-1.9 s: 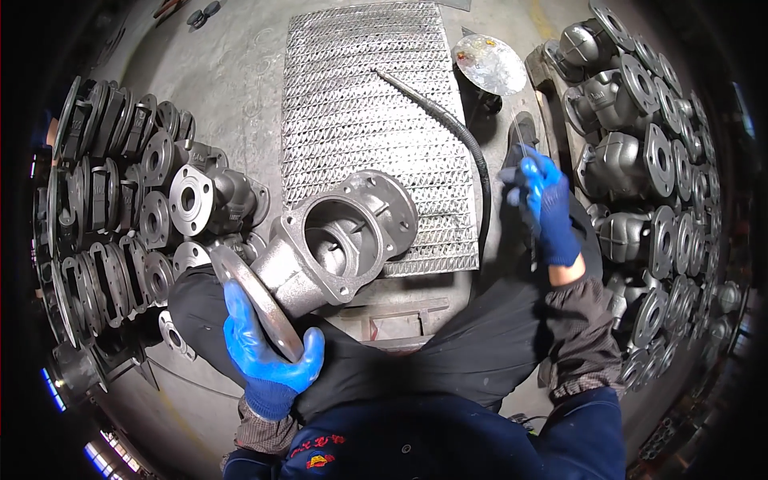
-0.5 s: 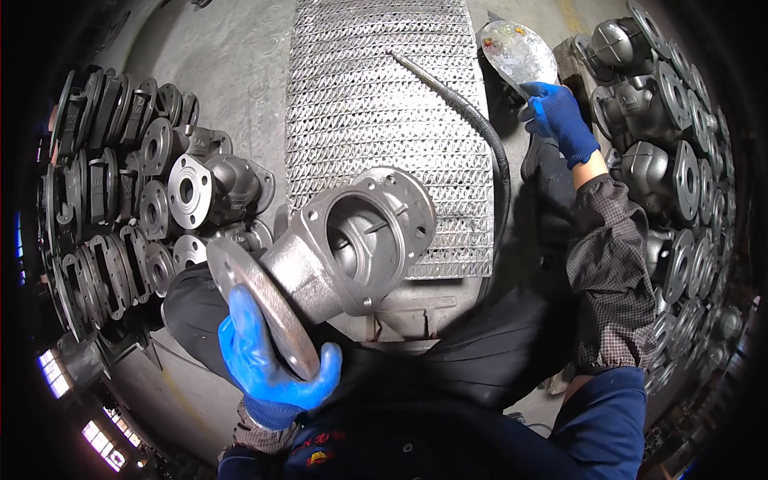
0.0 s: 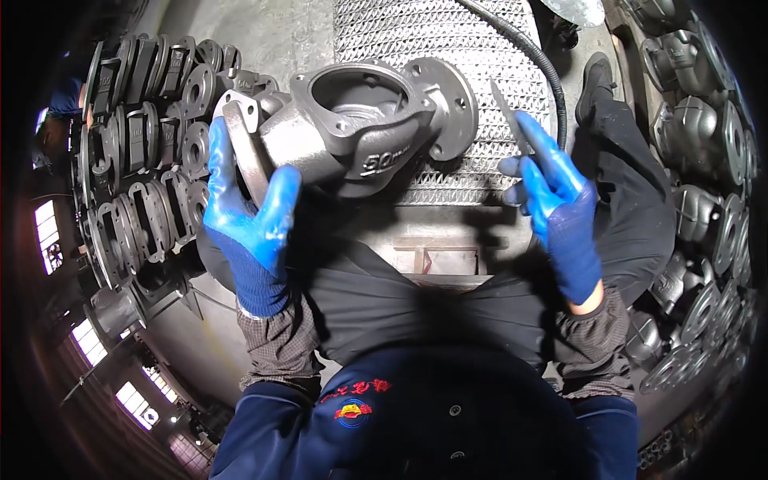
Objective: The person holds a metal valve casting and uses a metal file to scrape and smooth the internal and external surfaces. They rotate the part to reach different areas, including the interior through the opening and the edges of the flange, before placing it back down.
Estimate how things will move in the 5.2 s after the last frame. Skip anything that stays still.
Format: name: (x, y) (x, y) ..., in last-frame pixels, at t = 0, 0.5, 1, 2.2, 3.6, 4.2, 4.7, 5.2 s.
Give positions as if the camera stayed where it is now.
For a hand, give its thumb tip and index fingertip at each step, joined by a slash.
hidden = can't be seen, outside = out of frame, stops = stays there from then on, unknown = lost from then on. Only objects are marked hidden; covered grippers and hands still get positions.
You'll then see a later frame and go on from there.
silver flanged valve casting: (350, 132) (336, 133) (329, 136) (335, 135) (354, 109) (325, 152) (346, 132) (351, 147)
slim pointed metal file: (518, 134) (460, 129) (457, 125) (486, 194) (479, 159) (473, 158) (459, 189) (478, 176)
left hand: (284, 170)/(226, 118) (265, 176)/(223, 139) (285, 183)/(227, 139) (285, 190)/(225, 147) (273, 121)/(229, 87) (226, 171)/(220, 136) (234, 153)/(217, 109) (232, 159)/(230, 132)
right hand: (524, 166)/(519, 123) (471, 159)/(471, 129) (464, 159)/(464, 132) (471, 148)/(463, 129) (475, 103)/(464, 87) (465, 95)/(451, 81) (455, 140)/(446, 136) (477, 139)/(465, 127)

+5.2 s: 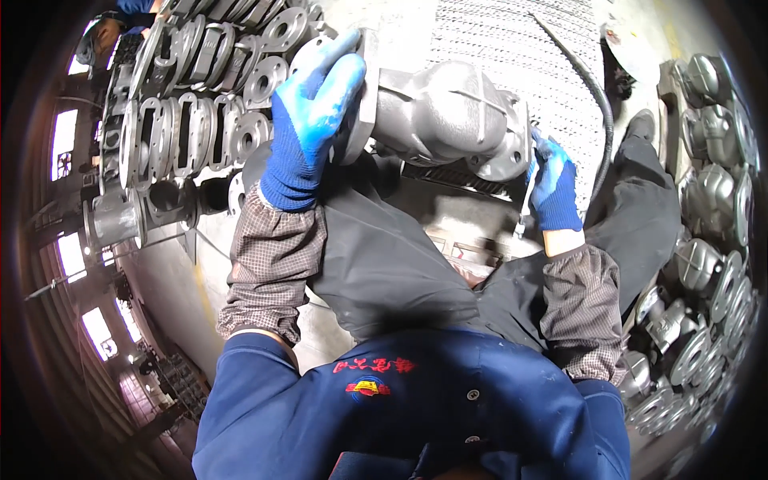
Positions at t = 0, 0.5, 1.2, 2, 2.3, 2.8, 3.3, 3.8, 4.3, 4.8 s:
silver flanged valve casting: (444, 114) (455, 87) (462, 75) (522, 89) (560, 100) (517, 115) (525, 117) (451, 116) (473, 113) (442, 93)
slim pointed metal file: (530, 182) (545, 158) (579, 85) (595, 111) (634, 140) (602, 184) (605, 179) (539, 191) (558, 174) (532, 158)
left hand: (355, 72)/(361, 50) (419, 53)/outside (438, 59)/(410, 1) (478, 59)/(482, 69) (551, 66)/(546, 76) outside/(446, 4) (450, 70)/(458, 73) (367, 75)/(376, 45) (430, 95)/(402, 25) (360, 69)/(371, 39)
right hand: (538, 150)/(529, 137) (565, 113)/(555, 100) (576, 44)/(545, 35) (593, 79)/(572, 61) (647, 102)/(630, 80) (609, 113)/(605, 96) (614, 117)/(611, 97) (522, 142)/(525, 116) (530, 126)/(526, 106) (538, 105)/(539, 89)

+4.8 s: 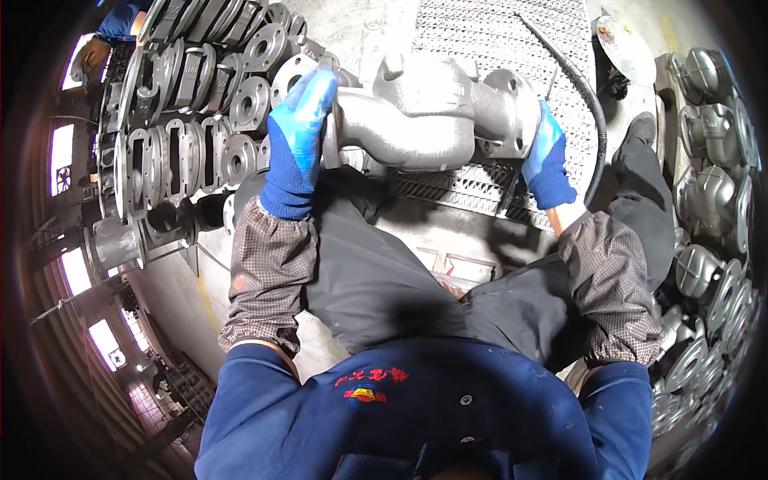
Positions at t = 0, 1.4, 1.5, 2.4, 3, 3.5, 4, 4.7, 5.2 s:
silver flanged valve casting: (422, 114) (436, 91) (432, 92) (430, 108) (424, 110) (406, 108) (401, 125) (405, 122) (402, 119)
slim pointed metal file: (521, 170) (533, 150) (529, 150) (550, 126) (546, 159) (531, 167) (522, 173) (522, 182) (513, 189)
left hand: (335, 100)/(342, 68) (390, 106)/(360, 27) (385, 109)/(351, 34) (379, 101)/(329, 54) (342, 97)/(324, 60) (321, 111)/(323, 96) (330, 94)/(337, 65) (331, 87)/(319, 57) (324, 82)/(319, 57)
right hand: (526, 116)/(527, 98) (535, 114)/(528, 103) (537, 113)/(527, 95) (537, 63)/(524, 77) (538, 119)/(529, 119) (529, 109)/(516, 123) (543, 112)/(522, 136) (515, 158)/(509, 128) (510, 149)/(495, 157)

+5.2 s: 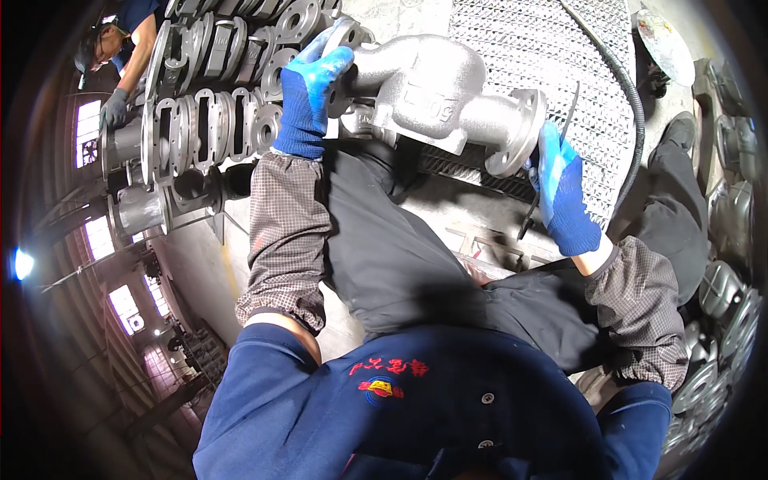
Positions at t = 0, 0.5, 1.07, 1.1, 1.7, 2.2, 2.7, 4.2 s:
silver flanged valve casting: (432, 91) (444, 96) (476, 112) (477, 112) (515, 128) (520, 127) (519, 108) (517, 110)
slim pointed metal file: (546, 174) (555, 179) (608, 110) (609, 111) (643, 113) (641, 88) (653, 84) (671, 85)
left hand: (351, 51)/(347, 26) (361, 45)/(360, 28) (387, 111)/(392, 93) (390, 115)/(394, 97) (418, 182)/(439, 150) (423, 166)/(437, 141) (428, 134)/(437, 110) (425, 144)/(427, 121)
right hand: (545, 132)/(529, 139) (552, 149)/(535, 154) (593, 100)/(571, 105) (595, 100)/(573, 104) (619, 93)/(611, 96) (633, 91)/(620, 80) (661, 92)/(645, 97) (680, 98)/(674, 82)

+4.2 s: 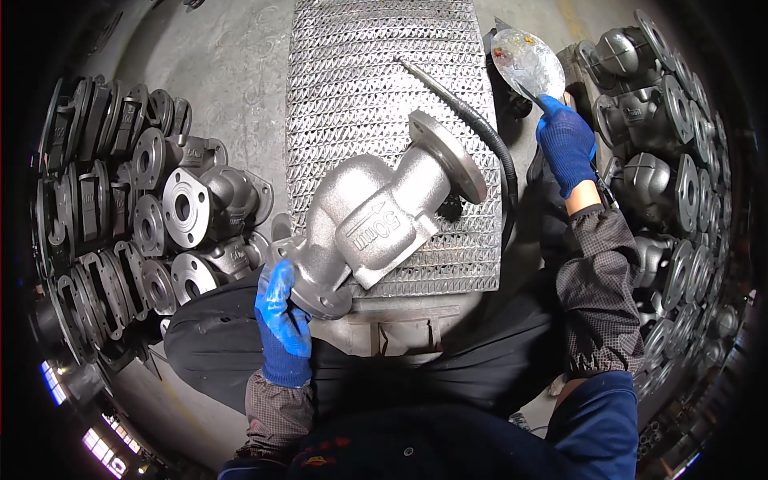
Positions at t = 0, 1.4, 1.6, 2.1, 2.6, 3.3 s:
slim pointed metal file: (538, 103) (459, 252) (455, 247) (449, 248) (452, 251) (447, 248)
left hand: (294, 293)/(288, 264) (304, 292)/(297, 252) stops
right hand: (550, 114)/(541, 98) (493, 267)/(459, 239) (485, 266)/(453, 236) (478, 261)/(452, 235) (480, 266)/(452, 236) (475, 258)/(441, 231)

